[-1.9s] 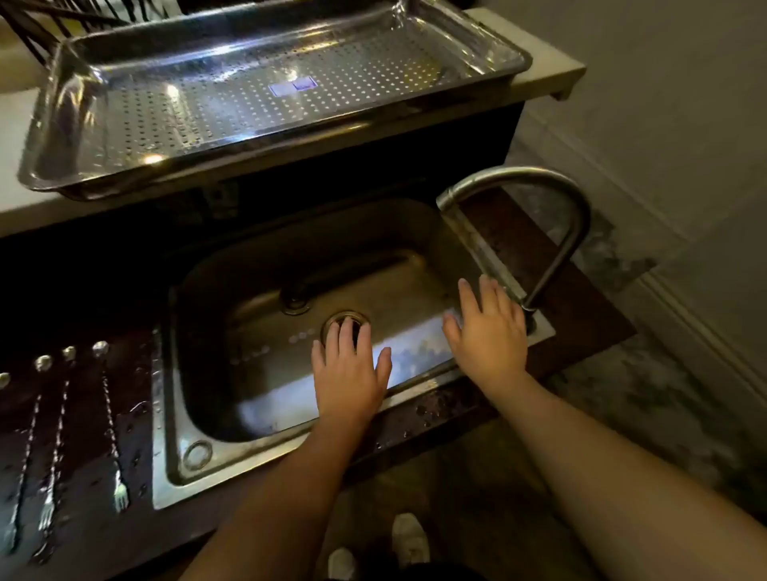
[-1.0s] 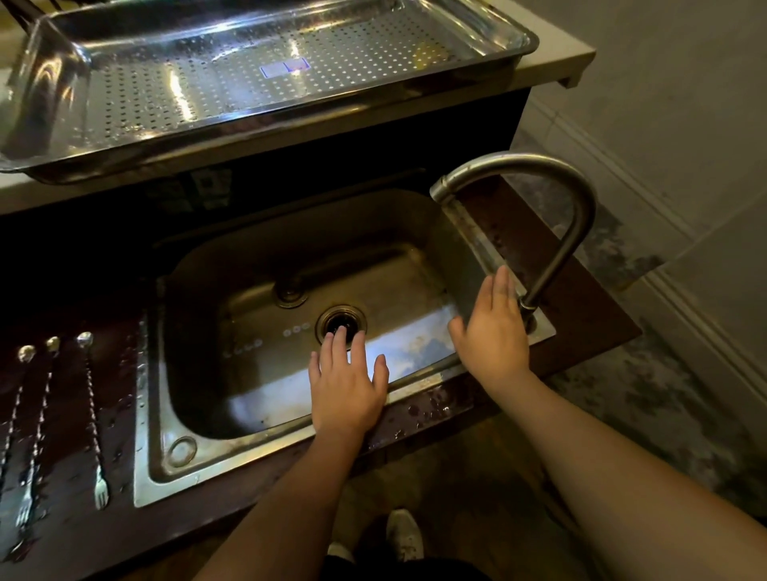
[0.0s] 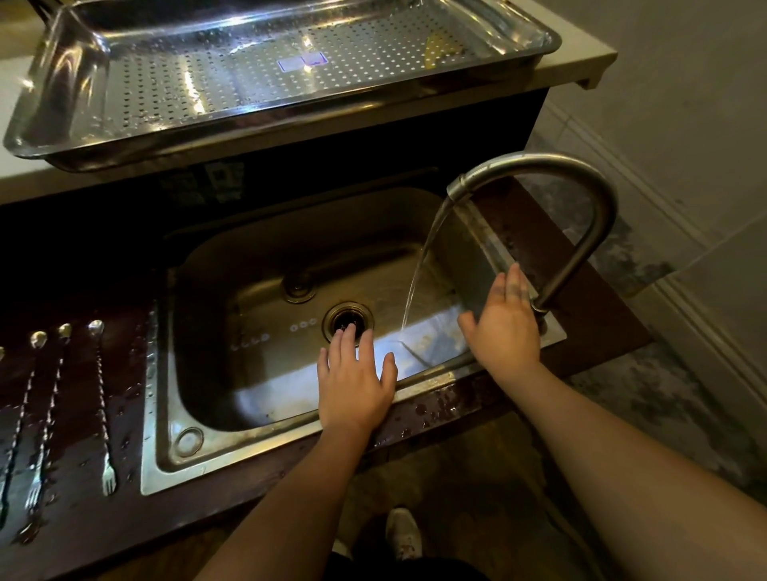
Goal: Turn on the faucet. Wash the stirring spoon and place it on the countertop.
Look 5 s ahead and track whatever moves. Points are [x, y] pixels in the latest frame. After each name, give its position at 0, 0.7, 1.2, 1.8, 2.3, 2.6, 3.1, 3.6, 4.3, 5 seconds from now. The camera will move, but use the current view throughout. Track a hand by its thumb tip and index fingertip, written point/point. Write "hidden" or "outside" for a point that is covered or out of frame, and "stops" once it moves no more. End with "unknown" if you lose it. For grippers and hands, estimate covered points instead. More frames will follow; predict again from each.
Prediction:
twisted steel bar spoon with fork end: [102, 407] [102, 407] [102, 407] [102, 407] [104, 404] [107, 405] [104, 407] [153, 361] [273, 323] [321, 308]
left hand: [387, 355]/[366, 330] [384, 355]/[365, 330] [219, 370]/[199, 351] [92, 410]/[77, 419] [93, 415]/[88, 424] [89, 426]/[105, 424] [88, 418]/[91, 420] [109, 388]/[122, 371] [275, 338]/[275, 355] [310, 298]/[321, 300]
right hand: [467, 309]/[509, 272] [461, 319]/[497, 276] [292, 354]/[309, 311] [102, 374]/[118, 386] [83, 385]/[85, 396] [87, 383]/[84, 389] [89, 383]/[90, 393] [156, 332]/[144, 346] [320, 304]/[311, 304] [369, 297]/[364, 300]

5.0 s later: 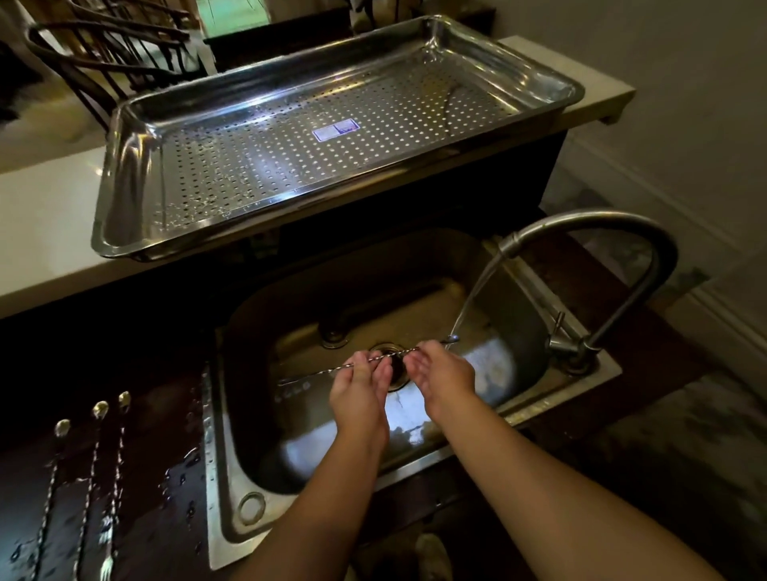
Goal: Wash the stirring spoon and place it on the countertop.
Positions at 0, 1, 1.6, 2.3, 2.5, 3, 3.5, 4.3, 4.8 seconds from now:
twisted steel bar spoon with fork end: [369, 361] [367, 357] [386, 356] [459, 323] [483, 318] [523, 311] [534, 312] [415, 342] [323, 377]
left hand: [360, 354]/[369, 353] [359, 350]/[364, 349] [382, 347]/[394, 350] [450, 321]/[457, 327] [474, 314]/[485, 322] [506, 307]/[509, 315] [442, 313]/[471, 317] [376, 352]/[388, 360] [302, 385]/[307, 380]
right hand: [417, 347]/[413, 351] [439, 341]/[431, 350] [418, 342]/[419, 355] [486, 306]/[481, 319] [495, 306]/[494, 317] [544, 298]/[534, 303] [554, 301]/[549, 308] [425, 331]/[417, 339] [332, 360]/[325, 373]

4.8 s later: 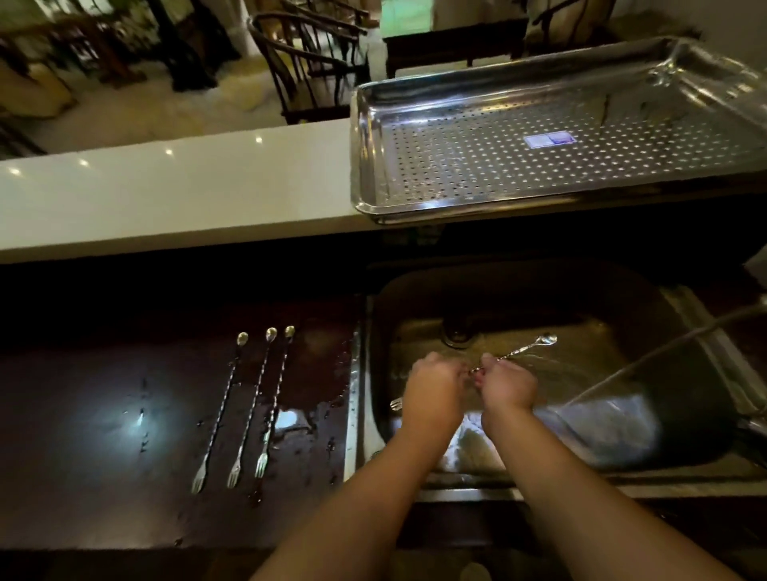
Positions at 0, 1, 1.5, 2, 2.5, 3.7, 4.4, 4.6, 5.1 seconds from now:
twisted steel bar spoon with fork end: [475, 371] [306, 399] [312, 396] stops
twisted steel bar spoon with fork end: [276, 399] [276, 399] [276, 399] [277, 400] [275, 402] [447, 373] [505, 366] [516, 366] [542, 361]
left hand: [460, 371]/[461, 369] [295, 400]/[303, 403] [293, 393]/[291, 400] [251, 422]/[263, 415] [253, 422]/[262, 418] [420, 379]/[427, 377] [499, 360]/[505, 360] [513, 361]/[521, 364] [535, 353]/[543, 358]
right hand: [482, 358]/[479, 368] [309, 367]/[309, 383] [303, 358]/[306, 377] [268, 371]/[281, 376] [280, 374]/[284, 379] [492, 355]/[492, 368] [547, 364]/[547, 368] [560, 365]/[559, 370] [580, 362]/[578, 367]

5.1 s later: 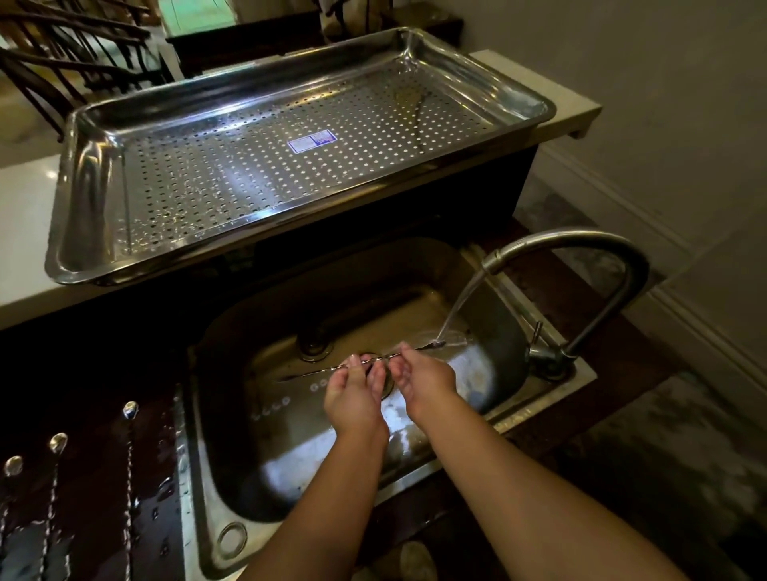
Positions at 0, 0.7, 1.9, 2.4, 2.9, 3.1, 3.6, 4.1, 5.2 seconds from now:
twisted steel bar spoon with fork end: [363, 362] [367, 361] [436, 345] [502, 324] [510, 317] [510, 319] [428, 349] [300, 387] [77, 543]
left hand: [355, 357]/[362, 360] [356, 358]/[362, 360] [431, 348]/[430, 349] [472, 331]/[473, 330] [434, 320]/[464, 327] [427, 323]/[461, 328] [388, 352]/[390, 357] [260, 411]/[265, 415] [68, 562]/[75, 563]
right hand: [399, 348]/[396, 355] [435, 341]/[425, 350] [467, 326]/[464, 336] [533, 309]/[527, 317] [542, 305]/[522, 318] [542, 307]/[523, 314] [453, 335]/[439, 349] [327, 362]/[316, 384] [86, 486]/[84, 509]

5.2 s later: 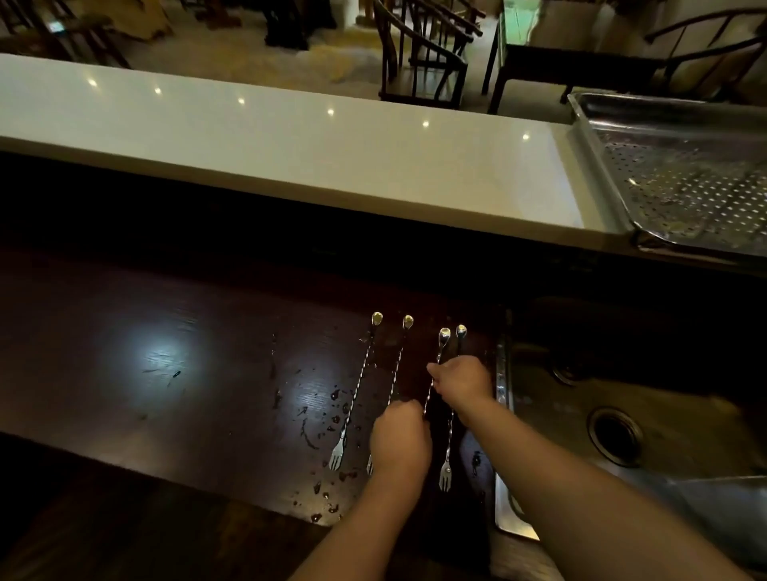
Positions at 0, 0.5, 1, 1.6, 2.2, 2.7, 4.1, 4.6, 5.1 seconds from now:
twisted steel bar spoon with fork end: [391, 394] [391, 394] [393, 391] [393, 391] [456, 380] [586, 402] [742, 433] [722, 427] [749, 442]
left hand: [422, 415]/[416, 418] [429, 414]/[414, 415] [392, 408]/[380, 400] [378, 403]/[381, 401] [436, 386]/[434, 384] [612, 416]/[611, 443] [724, 424]/[733, 425] [714, 419]/[719, 420] [735, 433]/[746, 437]
right hand: [430, 367]/[440, 386] [424, 357]/[434, 373] [389, 360]/[402, 368] [395, 364]/[398, 371] [480, 347]/[480, 358] [624, 390]/[625, 400] outside outside outside

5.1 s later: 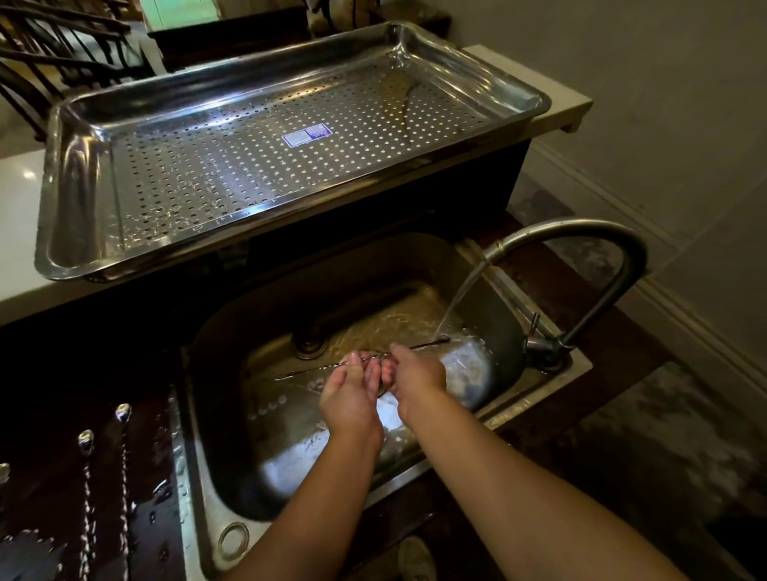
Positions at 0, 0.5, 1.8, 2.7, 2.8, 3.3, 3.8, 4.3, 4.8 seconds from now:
twisted steel bar spoon with fork end: [363, 359] [421, 335] [466, 324] [274, 404] [253, 413] [105, 509] outside stops
left hand: [356, 358]/[362, 356] [414, 336]/[418, 336] [410, 333]/[416, 339] [249, 426]/[253, 418] [232, 439]/[237, 430] [89, 534]/[106, 530] outside outside outside
right hand: [390, 351]/[389, 363] [444, 322]/[441, 335] [474, 319]/[464, 320] [290, 388]/[279, 398] [262, 396]/[254, 409] [98, 488]/[93, 517] [35, 554]/[28, 575] [10, 545]/[25, 550] outside

